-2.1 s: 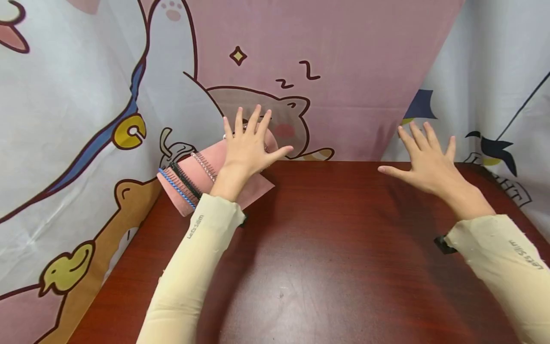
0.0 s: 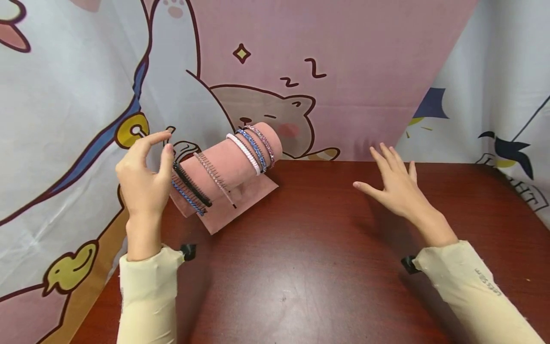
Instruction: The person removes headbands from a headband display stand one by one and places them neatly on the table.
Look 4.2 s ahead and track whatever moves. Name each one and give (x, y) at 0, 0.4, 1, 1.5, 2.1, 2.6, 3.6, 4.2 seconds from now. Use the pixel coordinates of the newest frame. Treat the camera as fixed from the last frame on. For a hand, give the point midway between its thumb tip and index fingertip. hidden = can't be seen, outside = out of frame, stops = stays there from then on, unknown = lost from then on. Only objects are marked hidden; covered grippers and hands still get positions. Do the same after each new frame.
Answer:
left hand: (172, 137) (150, 154) (161, 172) (166, 172) (168, 175) (168, 175) (171, 181) (173, 183)

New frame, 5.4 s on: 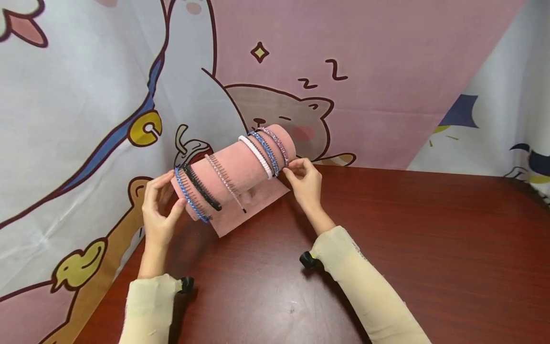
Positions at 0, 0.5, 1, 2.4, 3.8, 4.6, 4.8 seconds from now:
pink rhinestone headband: (278, 142) (282, 140) (289, 132) (313, 132) (321, 148) (324, 157) (324, 161)
right hand: (294, 167) (299, 167) (307, 162) (331, 162) (345, 174) (350, 179) (351, 180)

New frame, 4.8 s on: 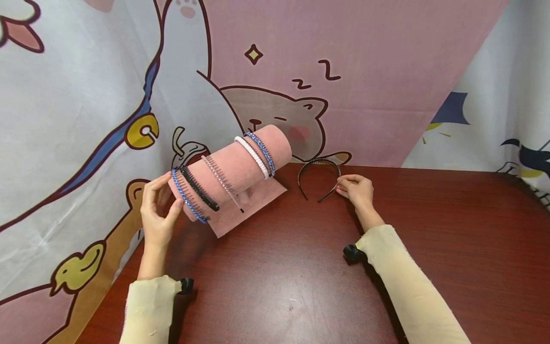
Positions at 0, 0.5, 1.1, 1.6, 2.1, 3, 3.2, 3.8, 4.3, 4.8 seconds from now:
right hand: (346, 178) (346, 179) (347, 180) (351, 178) (351, 179) (344, 171) (339, 170) (324, 171) (309, 171) (292, 171)

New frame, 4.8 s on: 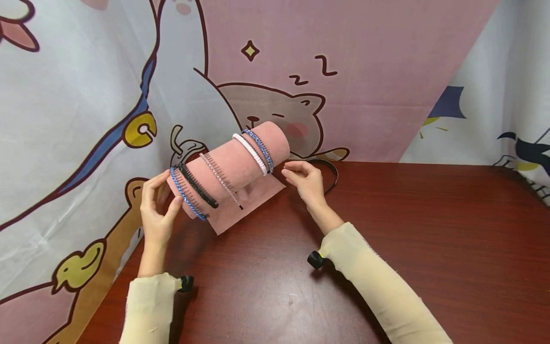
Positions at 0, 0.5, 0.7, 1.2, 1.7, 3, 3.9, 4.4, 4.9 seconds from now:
blue rhinestone headband: (263, 146) (263, 146) (263, 146) (260, 147) (264, 144) (286, 123) (295, 124) (305, 130) (314, 132)
right hand: (291, 167) (279, 169) (277, 168) (276, 167) (280, 166) (303, 155) (309, 157) (320, 160) (335, 160)

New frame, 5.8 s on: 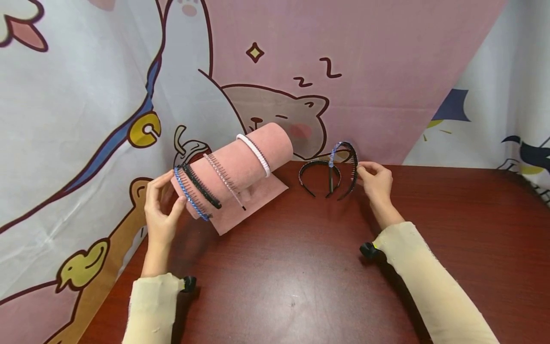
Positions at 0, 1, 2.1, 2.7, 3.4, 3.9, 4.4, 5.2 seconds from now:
blue rhinestone headband: (342, 144) (354, 150) (371, 157) (369, 158) (369, 159) (372, 165) stops
right hand: (364, 166) (384, 168) (401, 170) (398, 175) (396, 174) stops

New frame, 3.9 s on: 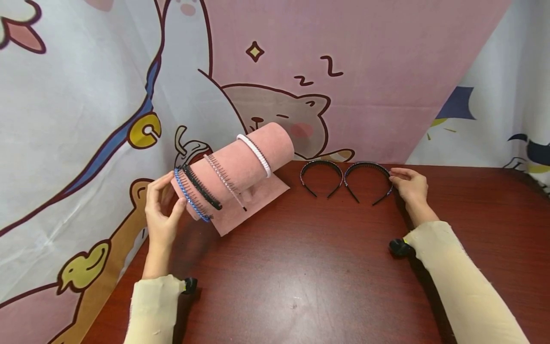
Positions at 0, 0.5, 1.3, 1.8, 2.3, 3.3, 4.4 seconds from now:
right hand: (398, 174) (395, 173) (396, 172) (392, 171) (381, 172) (351, 165) (314, 163)

